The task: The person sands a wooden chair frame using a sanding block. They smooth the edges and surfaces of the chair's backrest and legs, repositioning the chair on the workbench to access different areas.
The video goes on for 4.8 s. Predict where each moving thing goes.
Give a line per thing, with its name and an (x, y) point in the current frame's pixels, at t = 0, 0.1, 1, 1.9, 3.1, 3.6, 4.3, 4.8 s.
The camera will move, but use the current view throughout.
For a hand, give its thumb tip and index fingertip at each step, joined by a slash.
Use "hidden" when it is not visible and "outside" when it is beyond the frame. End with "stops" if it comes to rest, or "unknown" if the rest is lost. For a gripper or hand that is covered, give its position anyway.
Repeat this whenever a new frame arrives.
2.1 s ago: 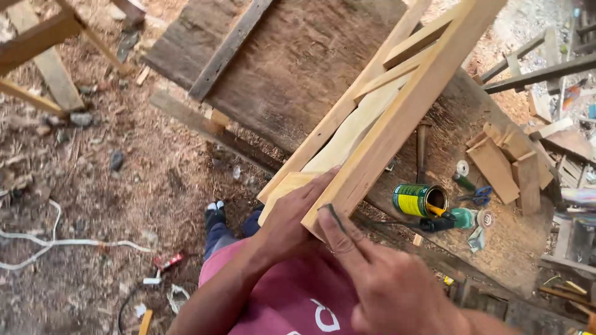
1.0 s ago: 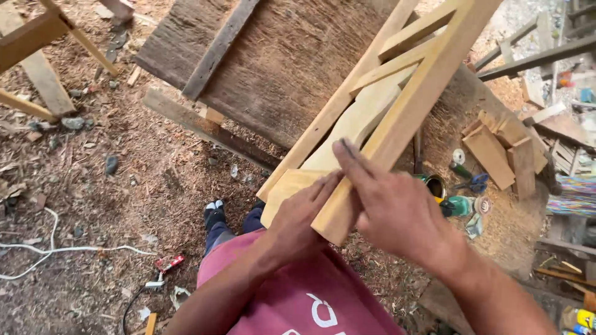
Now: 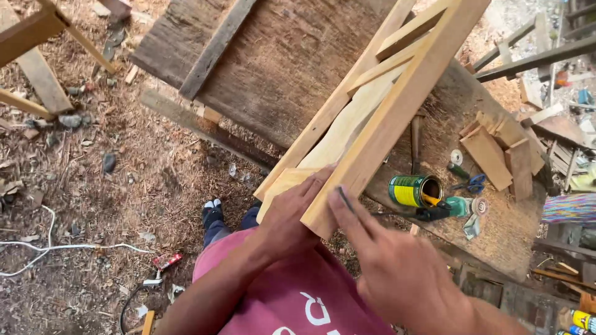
light wooden chair back frame: (386, 73) (388, 73) (408, 83) (390, 75) (370, 69) (373, 66) (378, 67) (380, 66)
folded gray sandpaper block: (346, 200) (360, 157) (362, 145) (319, 199) (308, 214) (305, 207) (296, 193) (308, 223)
left hand: (329, 225)/(331, 167) (328, 228)/(329, 167) (328, 220)/(334, 175) (323, 224)/(333, 174) (311, 221)/(319, 210) (319, 220)/(330, 182) (314, 221)/(323, 162) (321, 217)/(334, 176)
right hand: (372, 266)/(333, 192) (372, 210)/(346, 141) (370, 173)/(353, 153) (359, 237)/(302, 198) (338, 253)/(293, 211) (343, 242)/(285, 202) (323, 221)/(286, 191) (343, 266)/(299, 224)

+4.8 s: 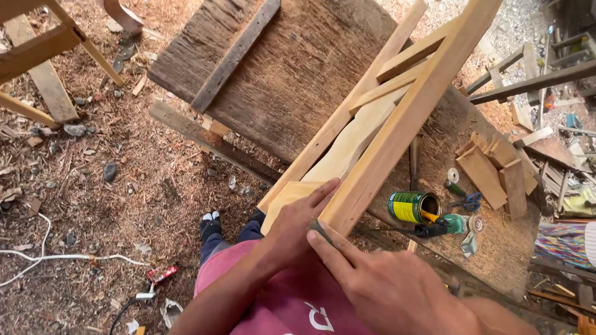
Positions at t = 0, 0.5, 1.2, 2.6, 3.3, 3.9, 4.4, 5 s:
light wooden chair back frame: (390, 90) (388, 92) (389, 93) (409, 100) (419, 102) (502, 95) (510, 113) (464, 99)
folded gray sandpaper block: (321, 232) (341, 238) (339, 217) (386, 133) (420, 163) (421, 252) (472, 194) (406, 137)
left hand: (331, 228)/(344, 189) (328, 231)/(344, 187) (323, 239)/(340, 197) (328, 240)/(343, 188) (342, 230)/(342, 179) (392, 261)/(399, 218) (442, 222)/(439, 204) (389, 222)/(366, 166)
right hand: (354, 274)/(313, 232) (394, 300)/(330, 242) (367, 270)/(329, 215) (387, 162)/(376, 121) (416, 181)/(423, 142) (458, 265)/(405, 241) (529, 265)/(499, 205) (435, 184)/(410, 151)

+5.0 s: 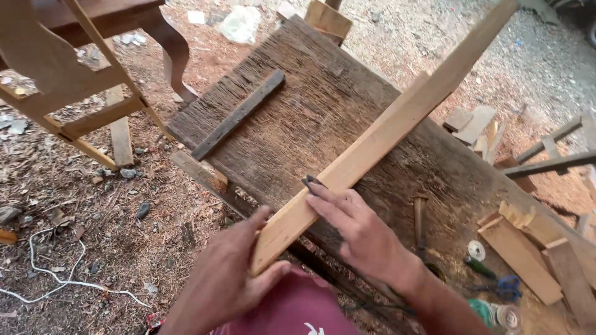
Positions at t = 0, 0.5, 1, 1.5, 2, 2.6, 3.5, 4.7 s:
light wooden chair back frame: (368, 149) (351, 143) (343, 169) (289, 171) (274, 170) (279, 184) (276, 190) (310, 184)
folded gray sandpaper block: (315, 183) (304, 170) (254, 207) (220, 217) (191, 247) (212, 243) (203, 250) (274, 227)
left hand: (288, 270)/(271, 208) (248, 262)/(250, 219) (176, 272)/(173, 234) (107, 248)/(113, 253) (104, 248)/(111, 257) (115, 268)/(127, 277) (114, 273)/(121, 280) (108, 249)/(113, 261)
right hand: (356, 237)/(310, 196) (329, 235)/(295, 175) (267, 249)/(245, 206) (228, 275)/(206, 216) (192, 320)/(176, 251) (208, 294)/(207, 223) (207, 316)/(191, 246) (271, 283)/(267, 220)

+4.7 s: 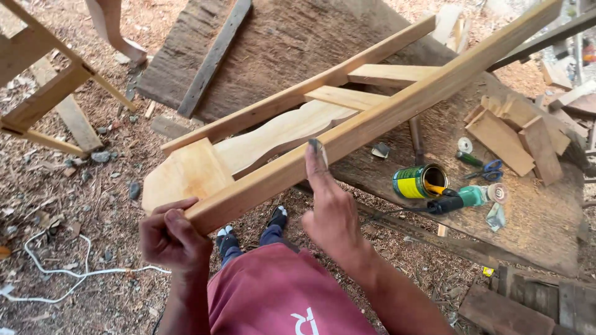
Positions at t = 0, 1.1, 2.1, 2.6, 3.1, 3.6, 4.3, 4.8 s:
light wooden chair back frame: (349, 100) (358, 89) (357, 83) (356, 82) (342, 58) (351, 16) (366, 29) (368, 42)
folded gray sandpaper block: (319, 154) (343, 123) (323, 142) (304, 143) (401, 55) (352, 18) outside (421, 29)
left hand: (169, 210)/(176, 220) (160, 197)/(172, 208) (154, 183)/(165, 195) (147, 176)/(158, 191) (112, 105)/(124, 137) outside/(287, 31) (305, 73)/(306, 67) (304, 83)/(313, 94)
right hand: (324, 206)/(314, 146) (334, 159)/(344, 114) (312, 184)/(319, 138) (301, 175)/(298, 140) (400, 79)/(413, 21) (358, 72)/(349, 6) (436, 37)/outside (416, 69)/(416, 16)

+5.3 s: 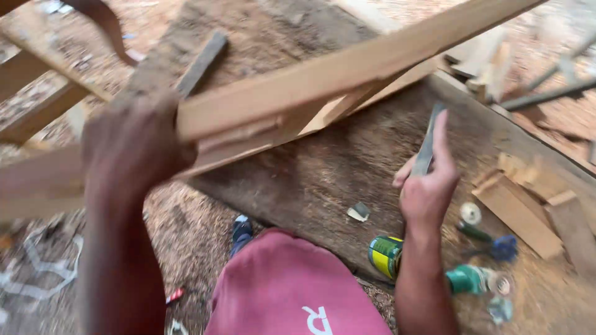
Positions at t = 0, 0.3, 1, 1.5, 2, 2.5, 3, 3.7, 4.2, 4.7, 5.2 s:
light wooden chair back frame: (298, 112) (285, 103) (240, 93) (219, 172) (233, 202) (229, 206) (230, 199) (256, 171) (259, 157) (264, 140) (286, 156)
folded gray sandpaper block: (427, 142) (329, 197) (201, 226) (213, 278) (230, 286) (227, 275) (220, 286) (233, 324) (222, 318) (239, 279) (251, 250)
left hand: (182, 139)/(166, 120) (192, 99)/(150, 80) (8, 84)/outside (97, 182)/(86, 189) (146, 215)/(137, 225) (151, 217)/(139, 227) (142, 213)/(142, 216) (202, 329)/(206, 287) (198, 241)/(182, 207) (139, 201)/(136, 177) (165, 241)/(167, 232)
right hand: (419, 160)/(442, 110) (331, 216)/(323, 171) (195, 248)/(189, 215) (210, 302)/(213, 257) (218, 313)/(229, 272) (215, 302)/(226, 267) (203, 317)/(215, 279) outside/(246, 301) outside/(245, 289) (202, 235)/(242, 221) (237, 255)/(261, 236)

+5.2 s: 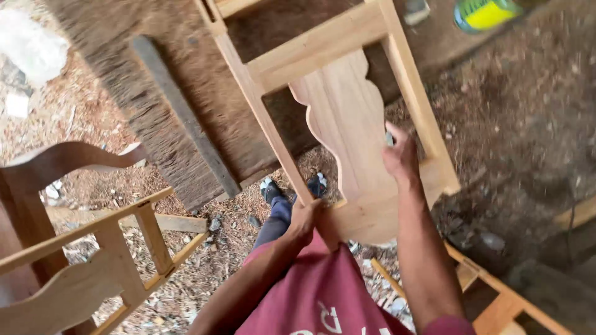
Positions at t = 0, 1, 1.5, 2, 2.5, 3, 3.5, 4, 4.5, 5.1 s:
light wooden chair back frame: (319, 48) (353, 35) (362, 25) outside outside outside outside outside outside outside
folded gray sandpaper block: (389, 138) hidden hidden (445, 212) (552, 126) (536, 135) (463, 69) outside outside outside
left hand: (326, 204)/(317, 199) (382, 6)/(356, 8) (395, 8)/(357, 18) outside outside outside outside outside outside outside
right hand: (386, 152)/(381, 122) (389, 130)/(419, 100) (398, 175)/(410, 169) (443, 220)/(463, 214) (555, 136)/(592, 126) (547, 135)/(575, 131) (418, 105)/(493, 40) (395, 25)/outside (382, 30)/outside (399, 26)/outside

